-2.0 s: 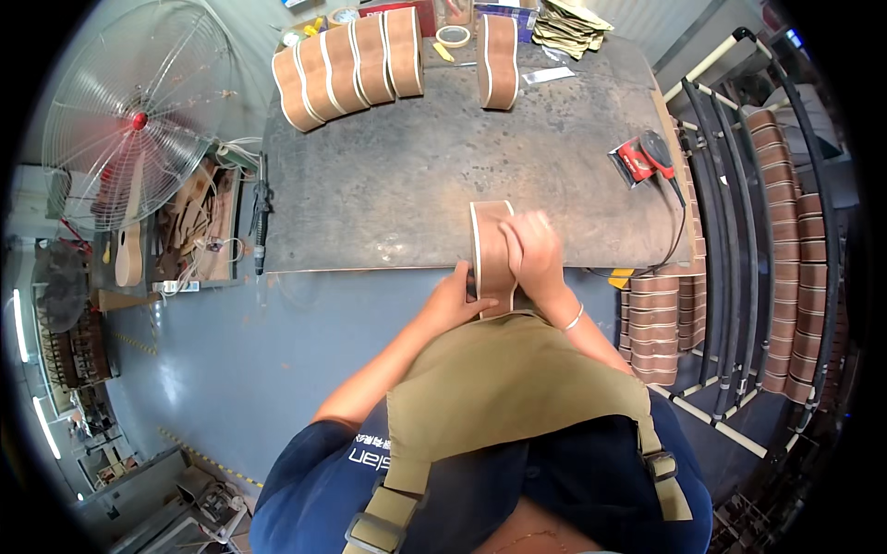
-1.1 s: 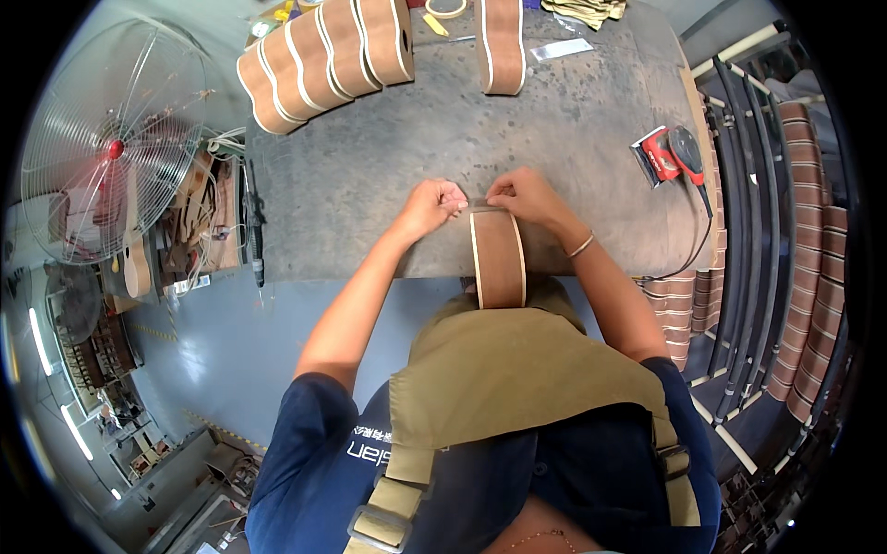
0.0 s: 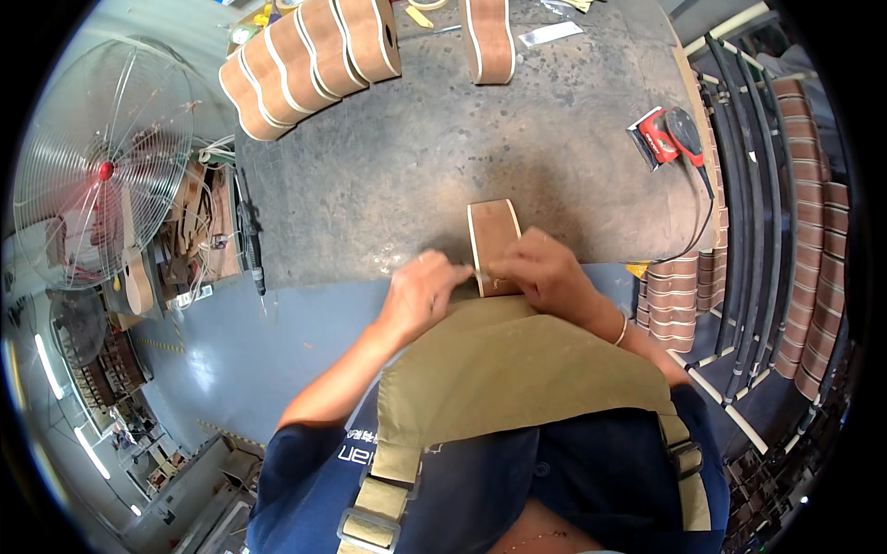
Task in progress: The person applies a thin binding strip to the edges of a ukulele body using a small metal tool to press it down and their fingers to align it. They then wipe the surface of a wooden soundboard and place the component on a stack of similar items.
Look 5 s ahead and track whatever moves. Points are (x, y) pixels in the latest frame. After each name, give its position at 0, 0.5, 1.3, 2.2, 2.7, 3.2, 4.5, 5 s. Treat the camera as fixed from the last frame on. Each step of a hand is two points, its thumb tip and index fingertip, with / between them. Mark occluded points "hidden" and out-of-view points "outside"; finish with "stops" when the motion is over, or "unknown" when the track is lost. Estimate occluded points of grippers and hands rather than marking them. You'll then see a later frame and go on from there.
wooden ukulele body with white binding: (496, 247) (491, 243) (492, 249) (497, 242) (498, 247) (501, 233) (502, 217) (505, 255)
small metal scraper blade: (480, 271) (488, 193) (492, 201) (507, 263) (474, 212) (492, 286) (516, 273) (547, 258)
left hand: (448, 276)/(465, 273) (468, 194)/(474, 196) (470, 208)/(477, 205) (477, 270)/(492, 265) (448, 218)/(453, 213) (470, 294)/(478, 289) (494, 294)/(501, 279) (492, 210)/(531, 196)
right hand: (509, 274)/(501, 270) (504, 193)/(494, 191) (517, 213)/(504, 203) (543, 272)/(526, 262) (504, 210)/(490, 206) (523, 297)/(503, 289) (540, 287)/(528, 278) (569, 274)/(565, 267)

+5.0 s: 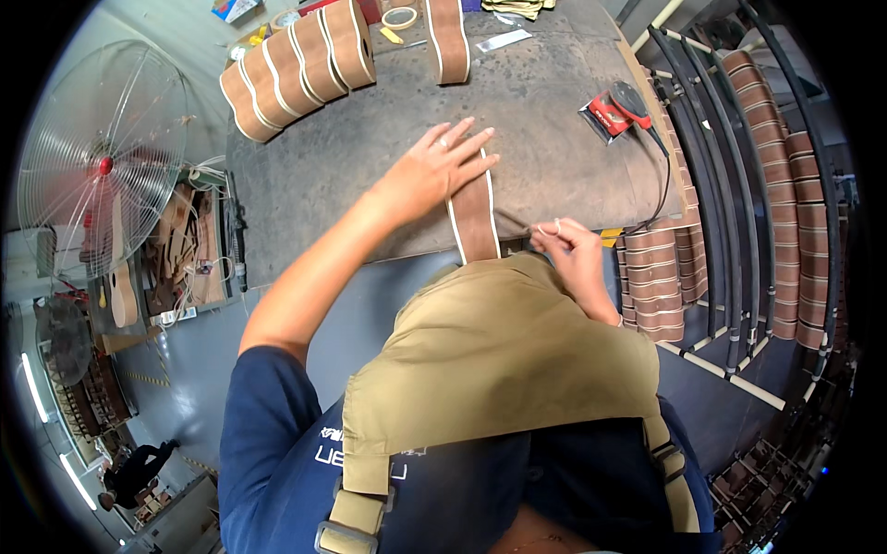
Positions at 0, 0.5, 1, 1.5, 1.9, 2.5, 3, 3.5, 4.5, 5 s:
wooden ukulele body with white binding: (473, 211) (462, 212) (462, 255) (453, 243) (455, 245) (450, 240) (453, 234) (453, 226) stops
small metal scraper blade: (516, 222) (472, 169) (450, 229) (436, 182) (433, 204) (431, 203) (447, 268) (476, 231) stops
left hand: (458, 171)/(491, 153) (462, 266)/(425, 238) (475, 310)/(449, 281) (433, 220)/(410, 219) (416, 213)/(419, 208) (406, 212)/(415, 204) (418, 280)/(433, 269) (454, 256)/(451, 252) stops
right hand: (538, 234)/(535, 229) (488, 186)/(486, 182) (471, 243)/(470, 238) (461, 185)/(460, 181) (451, 202)/(452, 202) (451, 201)/(448, 196) (468, 267)/(459, 260) (486, 232)/(486, 231) stops

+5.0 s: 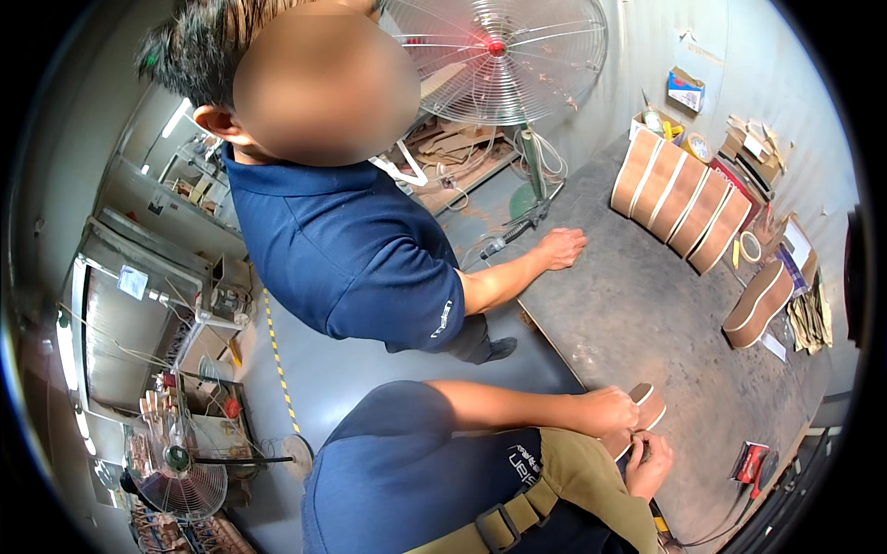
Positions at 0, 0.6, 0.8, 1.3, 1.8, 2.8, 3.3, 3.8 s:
wooden ukulele body with white binding: (635, 418) (628, 432) (628, 429) (628, 429) (631, 422) (615, 423) stops
small metal scraper blade: (636, 432) (649, 433) (656, 424) (656, 420) (668, 396) (654, 396) stops
left hand: (614, 429)/(617, 425) (647, 420)/(650, 414) (676, 375)/(701, 358) (686, 355)/(723, 286) (658, 397)/(675, 385) (640, 391)/(649, 393) stops
right hand: (639, 441)/(640, 440) (654, 439)/(654, 438) (660, 441)/(661, 440) (660, 438)/(661, 436) (678, 410)/(680, 405) (663, 410)/(663, 397) (657, 407)/(655, 396) (660, 415)/(658, 404)

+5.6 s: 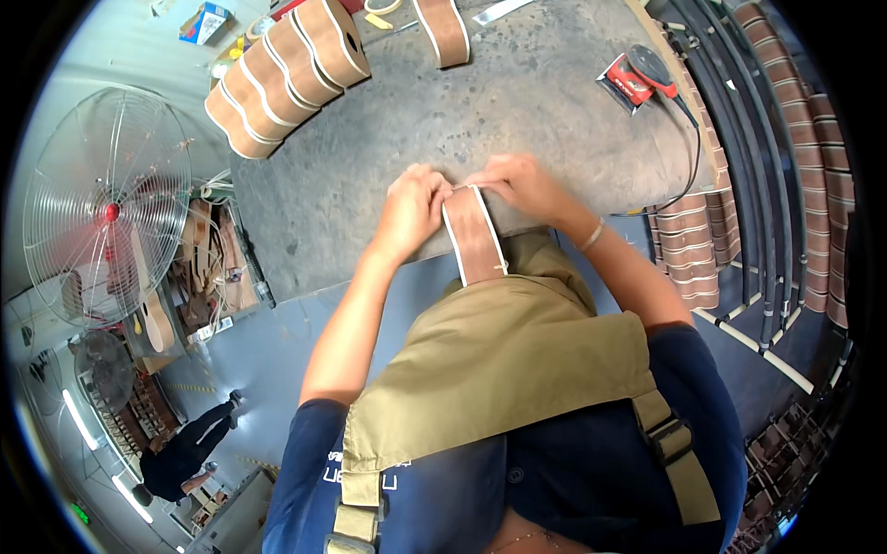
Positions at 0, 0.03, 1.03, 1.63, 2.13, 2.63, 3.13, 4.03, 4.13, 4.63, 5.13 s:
small metal scraper blade: (462, 186) (464, 191) (574, 189) (524, 203) (526, 212) (447, 193) (455, 201) (480, 295) (477, 274) (477, 268) (469, 178)
left hand: (445, 194)/(446, 191) (445, 202)/(448, 200) (449, 249)/(408, 206) (474, 257)/(465, 228) (494, 286)/(472, 241) (439, 188)/(431, 186) (437, 214)/(440, 208) (460, 301)/(465, 297) (450, 284)/(457, 277) (454, 283)/(463, 275) (453, 187)/(457, 184)
right hand: (489, 180)/(470, 177) (495, 189)/(474, 185) (567, 207)/(564, 202) (519, 228)/(522, 223) (526, 232)/(525, 227) (474, 188)/(474, 186) (470, 198)/(469, 195) (505, 291)/(494, 285) (498, 269)/(488, 265) (501, 269)/(491, 264) (487, 176)/(476, 173)

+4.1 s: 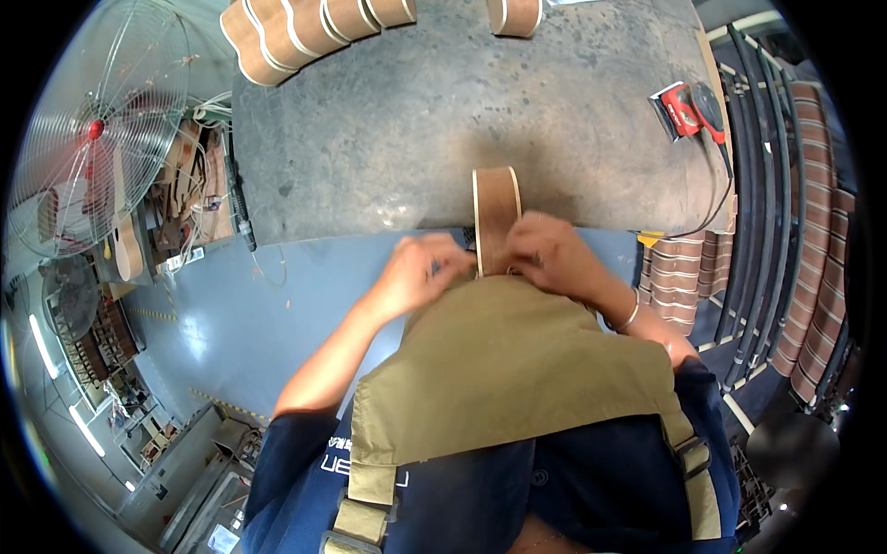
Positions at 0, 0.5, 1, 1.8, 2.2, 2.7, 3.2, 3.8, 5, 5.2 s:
wooden ukulele body with white binding: (496, 222) (499, 221) (497, 224) (498, 221) (495, 218) (500, 223) (498, 213) (500, 211) (514, 216) (517, 208)
small metal scraper blade: (491, 260) (489, 253) (500, 156) (500, 192) (498, 206) (502, 169) (511, 252) (517, 254) (528, 186) (539, 180)
left hand: (459, 263)/(468, 258) (462, 263)/(474, 257) (480, 160)/(484, 158) (481, 193)/(481, 195) (473, 216)/(488, 210) (480, 181)/(489, 179) (495, 259)/(496, 258) (495, 265)/(499, 263) (506, 252)/(484, 230) (503, 255)/(485, 213)
right hand: (514, 260)/(504, 253) (514, 259)/(506, 253) (519, 158)/(508, 152) (533, 197)/(512, 184) (530, 222)/(510, 208) (537, 184)/(514, 174) (545, 261)/(521, 251) (546, 269)/(527, 257) (547, 197)/(546, 186) (555, 197)/(554, 187)

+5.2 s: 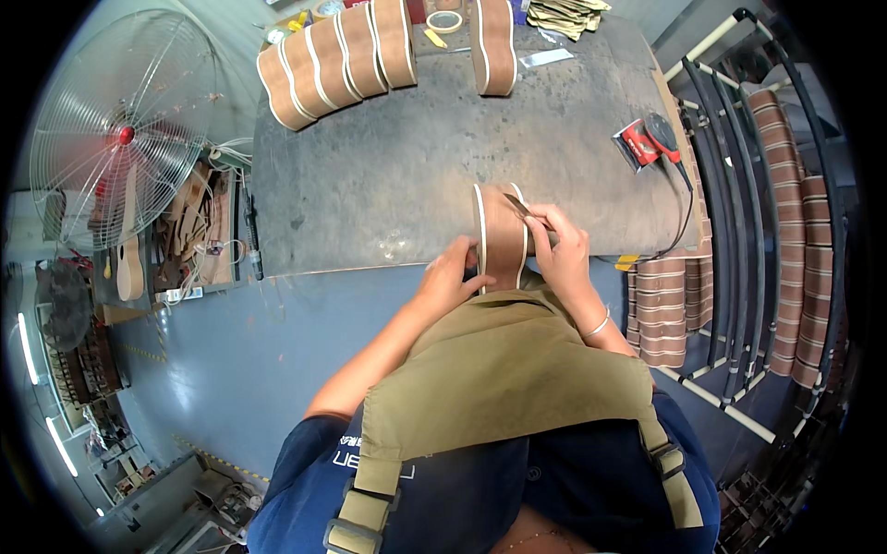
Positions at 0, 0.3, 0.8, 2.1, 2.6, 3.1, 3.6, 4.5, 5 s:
wooden ukulele body with white binding: (502, 237) (500, 223) (498, 221) (499, 214) (494, 213) (485, 219) (494, 210) (494, 201) (503, 231)
small metal scraper blade: (517, 205) (505, 165) (478, 176) (496, 206) (505, 190) (491, 168) (497, 190) (513, 229) (570, 234)
left hand: (492, 283)/(475, 247) (495, 262)/(466, 180) (462, 179)/(469, 174) (475, 216)/(490, 203) (480, 198)/(485, 196) (479, 168)/(479, 169) (482, 198)/(488, 193) (493, 243)/(495, 237) (494, 227)/(535, 204)
right hand: (531, 218)/(530, 210) (527, 174)/(527, 170) (496, 175)/(492, 174) (523, 211)/(513, 201) (529, 205)/(513, 190) (507, 168)/(495, 164) (531, 203)/(512, 189) (534, 242)/(522, 227) (573, 254)/(570, 242)

